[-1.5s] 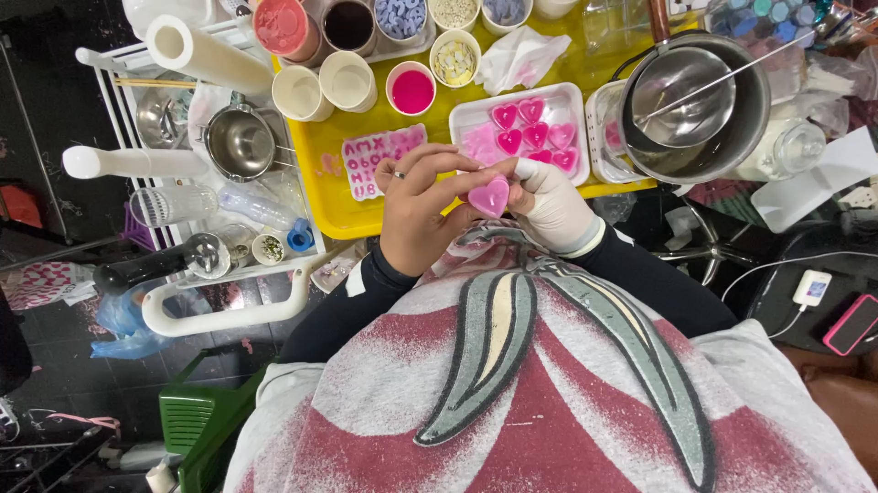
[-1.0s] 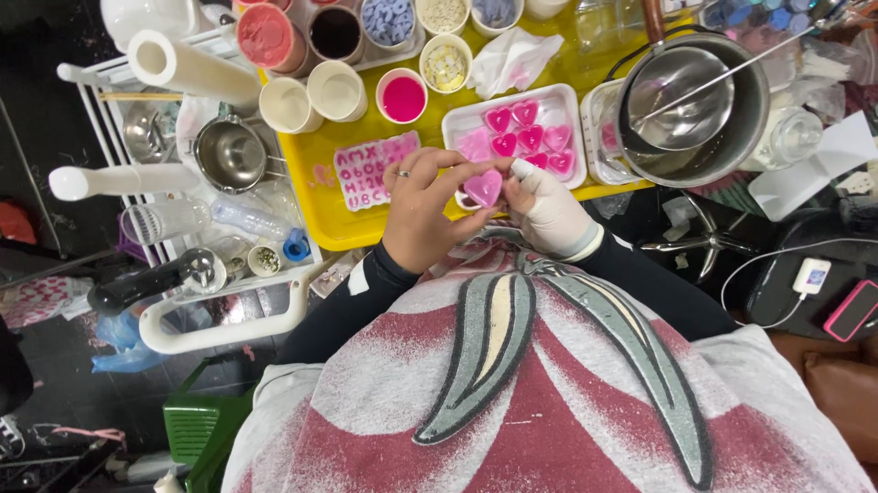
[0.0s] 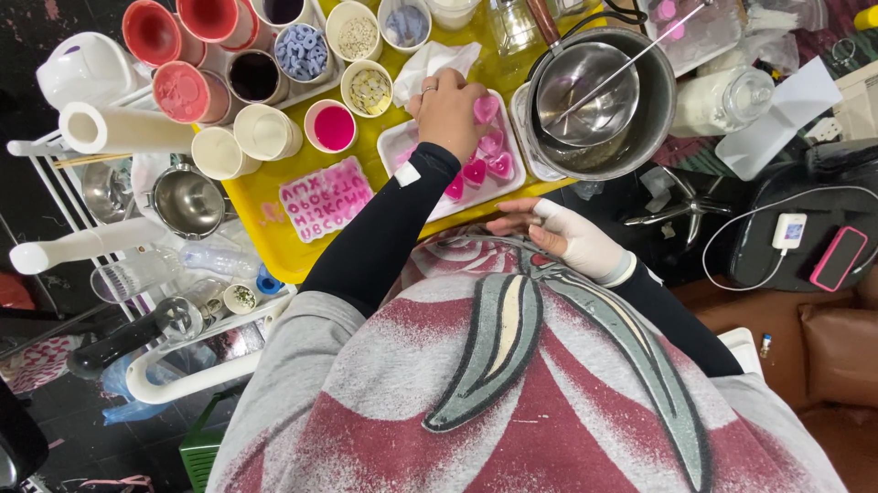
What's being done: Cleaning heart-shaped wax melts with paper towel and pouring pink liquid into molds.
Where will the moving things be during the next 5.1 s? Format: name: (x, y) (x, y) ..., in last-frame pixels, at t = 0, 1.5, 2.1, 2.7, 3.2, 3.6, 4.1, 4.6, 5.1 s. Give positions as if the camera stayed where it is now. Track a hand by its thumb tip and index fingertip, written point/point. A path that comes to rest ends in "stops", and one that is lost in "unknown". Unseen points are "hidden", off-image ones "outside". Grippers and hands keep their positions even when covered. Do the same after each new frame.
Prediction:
light pink heart-shaped wax melt: (486, 107) (451, 142) stops
white paper towel roll: (128, 130) (155, 143) (74, 192) (354, 197) (406, 159) (374, 192) (343, 190) (345, 222) (369, 234)
white paper towel sheet: hidden hidden hidden hidden (457, 140) (480, 142) (466, 138) (464, 184) (414, 233)
left hand: (487, 131)/(482, 97) (162, 156)/(102, 141) (93, 204)/(60, 221) (239, 183)/(245, 136) (392, 185)/(402, 149) (302, 210)/(344, 145) (316, 193)/(343, 145) (334, 253)/(321, 172) (362, 271)/(347, 169)
right hand: (532, 228)/(499, 207) (471, 226)/(453, 220) (474, 198)/(456, 195) (455, 184)/(381, 190) (483, 177)/(482, 196) (556, 141)/(533, 141) (547, 185)/(531, 175) (512, 162)/(547, 124) (390, 239)/(387, 166)

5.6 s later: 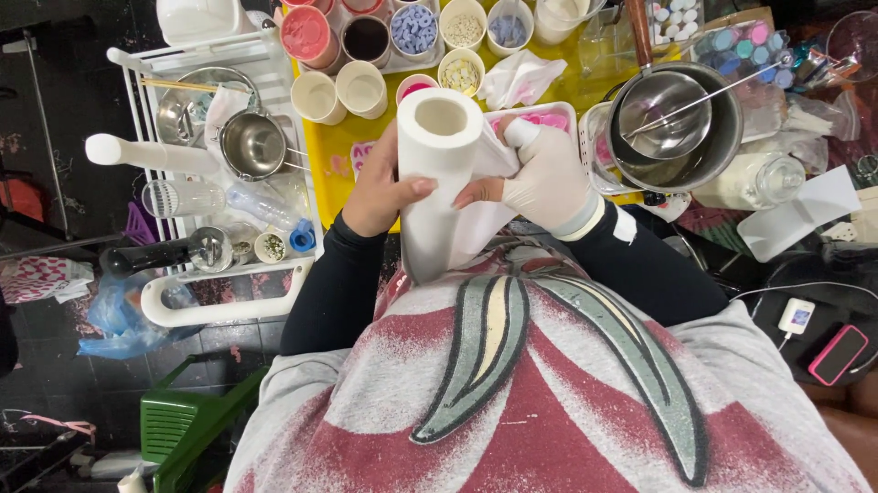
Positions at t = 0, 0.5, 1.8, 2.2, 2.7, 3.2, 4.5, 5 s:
white paper towel roll: (436, 178) (425, 182) (118, 178) (177, 48) (229, 48) (246, 51) (257, 20) (257, 20)
white paper towel sheet: (491, 192) (488, 183) (656, 146) (639, 161) (646, 165) (623, 164) (487, 138) (463, 127)
left hand: (430, 183)/(428, 108) (434, 191)/(421, 120) (38, 244)/outside (177, 31)/(98, 34) (238, 40)/(176, 36) (265, 54)/(195, 29) (410, 130)/(415, 129) (402, 128)/(429, 96)
right hand: (460, 203)/(488, 158) (476, 171)/(469, 151) (717, 146)/(733, 116) (644, 210)/(698, 115) (639, 210)/(682, 146) (627, 202)/(657, 143) (524, 139)/(556, 87) (536, 129)/(521, 93)

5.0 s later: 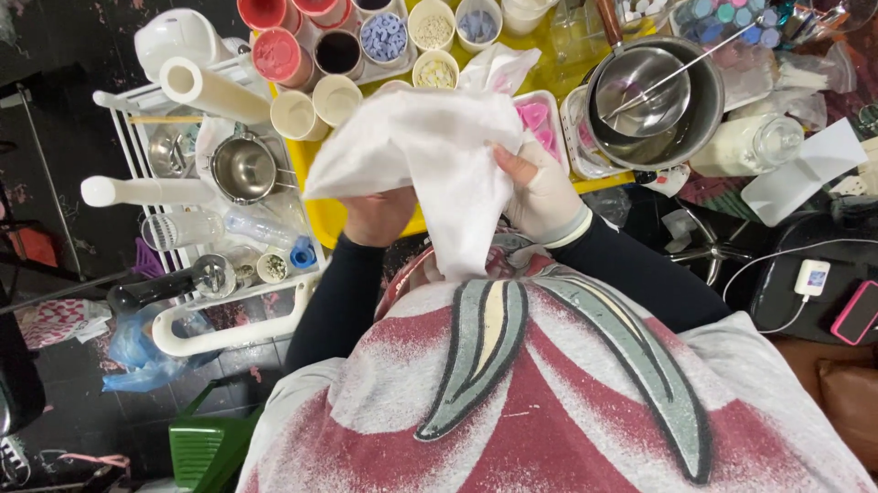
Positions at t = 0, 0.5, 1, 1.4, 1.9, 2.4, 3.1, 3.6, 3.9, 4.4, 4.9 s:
white paper towel sheet: (428, 153) (436, 181) (404, 183) (425, 212) (390, 208) (401, 202) (476, 177) (473, 208) (470, 223) (507, 233) (647, 236)
left hand: (367, 163)/(394, 124) (381, 195)/(374, 162) (335, 194)/(339, 176) (317, 191)/(311, 204) (291, 182)/(301, 190) (352, 174)/(368, 180) (455, 192)/(448, 138) (433, 212)/(455, 191) (415, 227)/(437, 225) (478, 216)/(494, 203) (512, 130)/(502, 110)
right hand: (497, 151)/(481, 114) (506, 187)/(528, 100) (507, 179)/(502, 173) (536, 193)/(542, 194) (516, 203)/(500, 190) (459, 242)/(452, 219) (486, 167)/(487, 132) (511, 195)/(502, 168) (533, 224)/(505, 221) (498, 241)/(507, 223) (635, 243)/(661, 234)

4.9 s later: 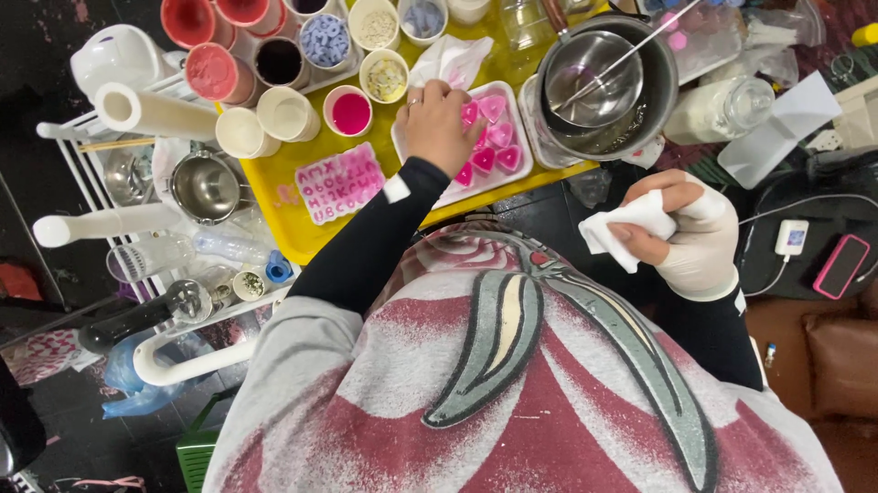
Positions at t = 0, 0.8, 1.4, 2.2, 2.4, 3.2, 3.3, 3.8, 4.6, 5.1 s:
light pink heart-shaped wax melt: (492, 107) (492, 108) (491, 110) (419, 182) (425, 176) (457, 179) (455, 179) (434, 187) (440, 193) (442, 200)
white paper towel sheet: (624, 227) (602, 222) (602, 216) (464, 150) (474, 145) (515, 138) (519, 141) (513, 187) (500, 153) (529, 187)
left hand: (481, 125)/(469, 106) (486, 103)/(479, 102) (486, 123)/(470, 109) (441, 192)/(421, 162) (451, 191)/(429, 153) (490, 203)/(453, 145) (493, 204)/(455, 148) (488, 212)/(451, 150) (490, 212)/(451, 159) (490, 220)/(451, 171)
right hand: (613, 235)/(637, 224) (594, 224)/(618, 212) (594, 219)/(616, 204) (462, 174)/(467, 140) (458, 185)/(476, 130) (503, 165)/(513, 126) (506, 161)/(519, 131) (497, 197)/(501, 185) (514, 183)/(506, 140) (504, 202)/(519, 200)

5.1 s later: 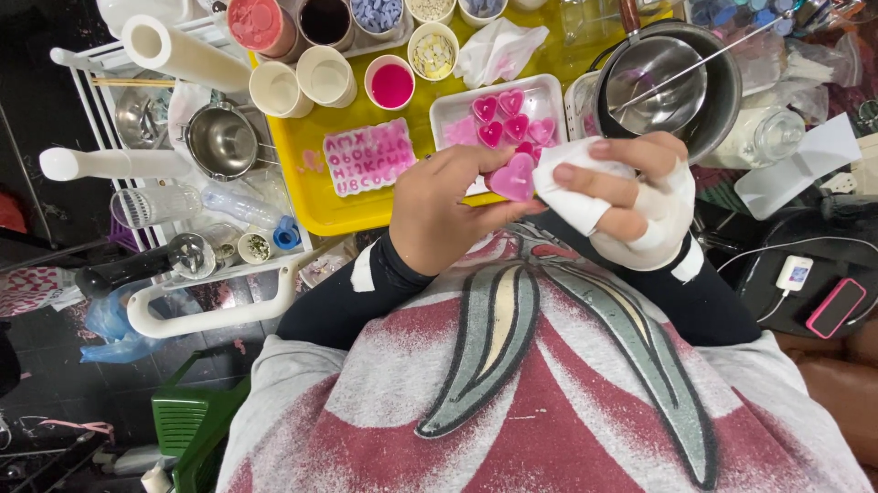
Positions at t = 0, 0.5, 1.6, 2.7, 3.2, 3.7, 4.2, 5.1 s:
light pink heart-shaped wax melt: (513, 177) (511, 184) (500, 164) (535, 181) (520, 184) (505, 182) (482, 200) (375, 218)
white paper towel sheet: (582, 182) (567, 179) (553, 204) (544, 209) (538, 222) (532, 156) (452, 171) (337, 200)
left hand: (535, 210)/(507, 154) (531, 216)/(505, 163) (527, 202)/(499, 141) (541, 226)/(544, 152) (530, 221)/(523, 157) (518, 218)/(508, 156) (494, 238)/(491, 183) (407, 243)/(376, 194)
right hand: (550, 195)/(572, 193) (546, 207)/(546, 202) (559, 219)/(566, 198) (570, 191)/(511, 157) (545, 183)/(514, 184) (536, 178)/(533, 144) (475, 193)/(491, 153) (419, 111)/(395, 45)

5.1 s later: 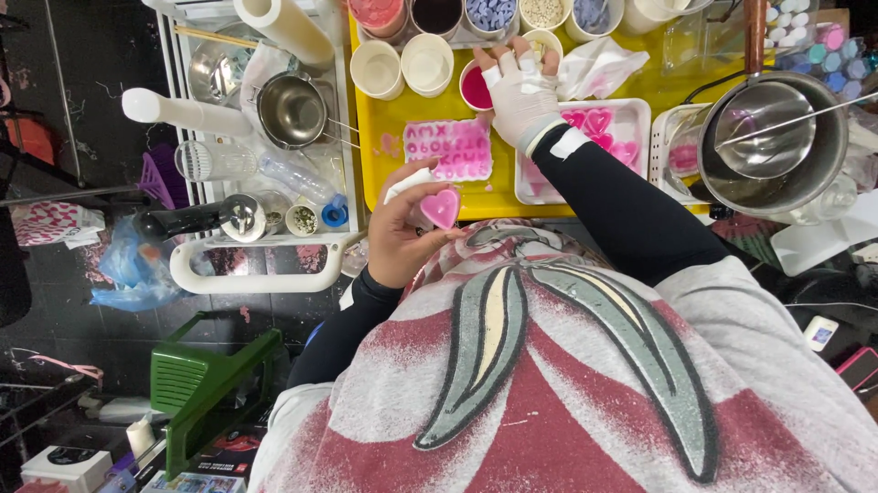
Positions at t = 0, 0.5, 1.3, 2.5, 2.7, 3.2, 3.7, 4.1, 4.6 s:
light pink heart-shaped wax melt: (440, 208) (450, 199) (569, 194) (580, 211) stops
white paper towel sheet: (409, 183) (416, 175) (535, 156) (547, 170) stops
paper cup of pink liquid: (479, 86) (489, 91) (683, 175) (695, 200) (698, 200) (702, 198) (708, 195) stops
left hand: (467, 237)/(447, 185) (476, 230)/(457, 177) (578, 235)/(582, 169) (582, 253)/(594, 187) stops
right hand: (483, 114)/(478, 48) (484, 124)/(491, 59) (628, 221)/(688, 129) (641, 242)/(683, 162) (645, 243)/(682, 163) (645, 238)/(681, 164) (653, 239)/(685, 162) (652, 238)/(688, 160) (653, 235)/(692, 158)

